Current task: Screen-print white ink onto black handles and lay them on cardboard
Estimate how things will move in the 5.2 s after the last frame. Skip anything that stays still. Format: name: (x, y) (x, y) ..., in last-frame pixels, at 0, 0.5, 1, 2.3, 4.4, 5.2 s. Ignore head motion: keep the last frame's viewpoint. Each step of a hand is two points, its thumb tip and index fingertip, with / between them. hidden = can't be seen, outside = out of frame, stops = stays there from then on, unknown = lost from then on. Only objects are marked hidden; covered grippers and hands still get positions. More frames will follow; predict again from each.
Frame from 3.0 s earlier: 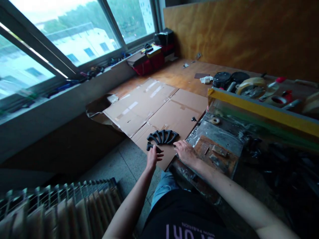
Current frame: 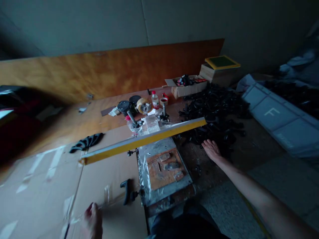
hinged screen-printing frame: (149, 138) (149, 138) (163, 166) (164, 139) (171, 116) (171, 116)
black curved handle: hidden (165, 166) hidden (160, 168) (99, 219) (114, 195)
right hand: (207, 147)/(202, 146) (165, 166)/(162, 167) (171, 139)/(170, 133) unknown

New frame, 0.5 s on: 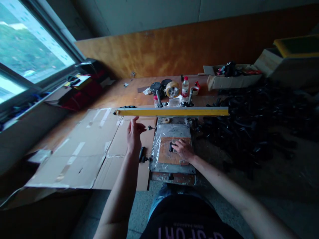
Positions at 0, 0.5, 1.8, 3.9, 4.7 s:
hinged screen-printing frame: (172, 112) (172, 146) (180, 123) (196, 107) (196, 107)
black curved handle: (174, 147) hidden (169, 145) (121, 162) (132, 151)
left hand: (134, 121)/(140, 121) (150, 146)/(151, 142) (134, 118)/(144, 119) (120, 156)/(121, 156) (134, 161)/(136, 164)
right hand: (175, 149)/(172, 148) (188, 127)/(188, 121) unknown

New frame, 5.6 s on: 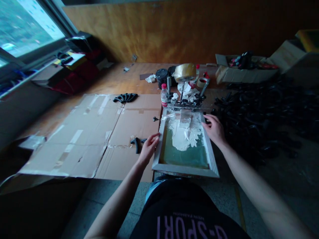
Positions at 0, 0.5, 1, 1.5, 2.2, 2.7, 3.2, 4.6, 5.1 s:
hinged screen-printing frame: (185, 141) (183, 140) (185, 141) (206, 104) (206, 104) (206, 104) (187, 139) (200, 112) (197, 103)
clear ink squeegee: (185, 119) (186, 141) (183, 120) (187, 94) stops
black curved handle: hidden hidden hidden (183, 140) (127, 147) (131, 147) (136, 146) stops
black curved handle: hidden hidden hidden hidden (209, 127) (182, 140) hidden (185, 141) (162, 151)
left hand: (158, 137)/(160, 134) (162, 142)/(160, 138) (159, 136)/(159, 133) (159, 118)/(166, 120) (133, 145)/(132, 152) unknown
right hand: (202, 123)/(202, 117) (188, 144)/(185, 146) (185, 122)/(184, 112) (187, 140)/(190, 141) (210, 129)/(212, 131) (186, 142)/(181, 141) (208, 126)/(204, 121) (194, 135)/(197, 133) (190, 149)/(186, 147)

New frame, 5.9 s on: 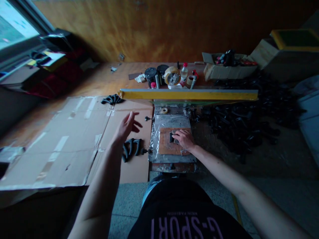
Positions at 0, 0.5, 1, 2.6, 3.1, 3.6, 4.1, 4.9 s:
hinged screen-printing frame: (187, 96) (176, 136) (175, 135) (182, 97) stops
clear ink squeegee: (175, 112) (175, 112) (179, 139) hidden hidden hidden hidden (177, 96)
black curved handle: (138, 146) (138, 146) (138, 146) (138, 146) (138, 146) (135, 144) (134, 143) (113, 112)
black curved handle: (132, 147) (132, 147) (132, 147) (132, 147) (132, 147) (128, 145) (127, 144) (104, 110)
black curved handle: (126, 149) (126, 149) (126, 149) (126, 149) (126, 149) (122, 147) (121, 146) (100, 110)
black curved handle: (123, 156) (123, 156) (123, 156) (123, 156) (123, 156) (109, 152) (107, 150) (85, 109)
black curved handle: (175, 137) hidden hidden (122, 152) (114, 155) (106, 157) (105, 157) (85, 114)
black curved handle: hidden hidden hidden hidden (213, 127) (196, 131) (174, 137) (178, 138)
left hand: (133, 114)/(139, 117) (152, 138)/(151, 132) (155, 141)/(154, 137) (131, 154)/(137, 156) unknown
right hand: (175, 138)/(172, 138) (188, 117)/(189, 108) (181, 141)/(179, 144) (197, 129)/(193, 130) (219, 127)/(213, 127) unknown

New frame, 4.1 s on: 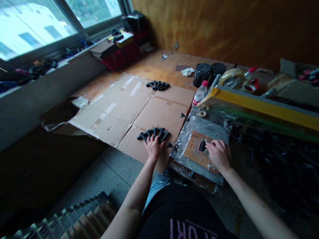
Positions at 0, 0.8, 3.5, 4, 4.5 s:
hinged screen-printing frame: (262, 113) (262, 113) (262, 113) (262, 113) (243, 146)
black curved handle: (166, 135) (157, 99) (166, 97) stops
black curved handle: (161, 133) (153, 96) (164, 96) stops
black curved handle: (156, 133) (147, 93) (160, 95) stops
black curved handle: (149, 133) (142, 91) (156, 94) stops
black curved handle: (143, 137) (135, 90) (151, 93) stops
black curved handle: hidden hidden (256, 159) (243, 158) hidden
left hand: (164, 141)/(159, 136) (156, 107)/(154, 103) unknown
right hand: (207, 146)/(205, 145) (162, 150)/(160, 135) (256, 164)/(257, 159) (243, 161)/(243, 155) (261, 157)/(257, 153)

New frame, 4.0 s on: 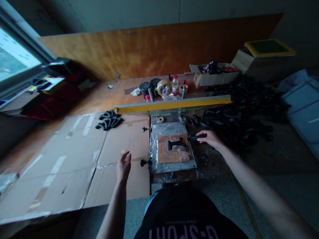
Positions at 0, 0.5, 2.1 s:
hinged screen-printing frame: (173, 106) (175, 132) (179, 113)
left hand: (130, 149)/(130, 148) (137, 129)/(146, 131) (134, 116)/(141, 116)
right hand: (198, 139)/(197, 135) (206, 130)/(204, 128) (187, 131)/(190, 131)

